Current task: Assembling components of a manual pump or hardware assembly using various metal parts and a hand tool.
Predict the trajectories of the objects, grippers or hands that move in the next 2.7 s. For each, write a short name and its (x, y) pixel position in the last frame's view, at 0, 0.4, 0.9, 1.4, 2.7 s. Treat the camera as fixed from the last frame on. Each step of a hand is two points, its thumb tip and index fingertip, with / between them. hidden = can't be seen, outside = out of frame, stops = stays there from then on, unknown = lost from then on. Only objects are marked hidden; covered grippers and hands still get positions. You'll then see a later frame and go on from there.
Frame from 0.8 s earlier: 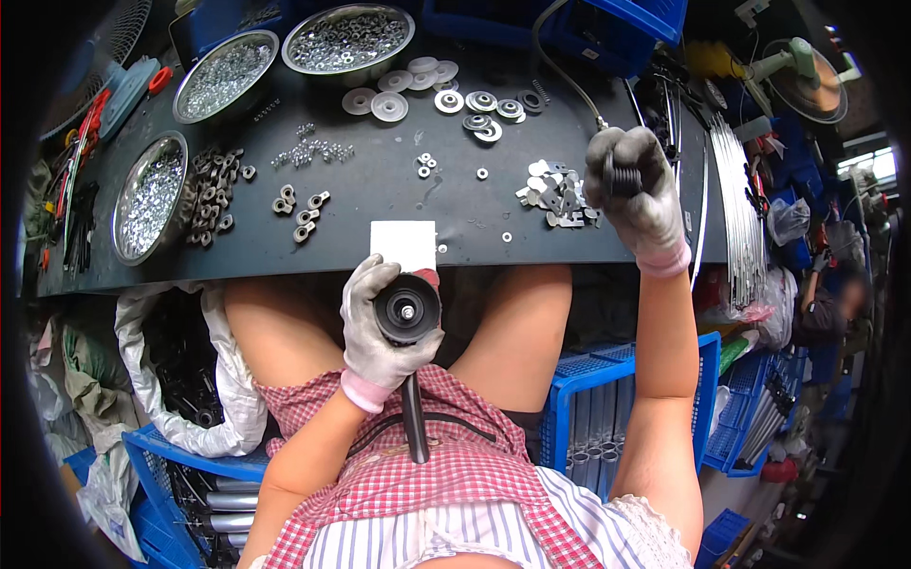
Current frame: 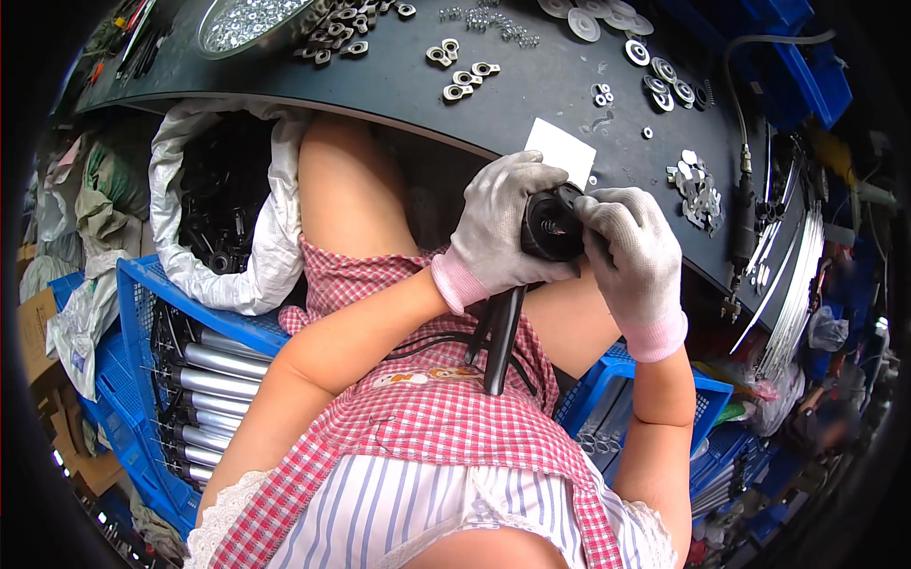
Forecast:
left hand: (567, 262)/(559, 174) (572, 259)/(559, 179) (574, 265)/(563, 176) (574, 263)/(561, 181) (502, 240)/(502, 233)
right hand: (594, 232)/(585, 210) (581, 278)/(562, 243) (609, 266)/(594, 248) (563, 284)/(559, 239) (502, 249)/(495, 279)

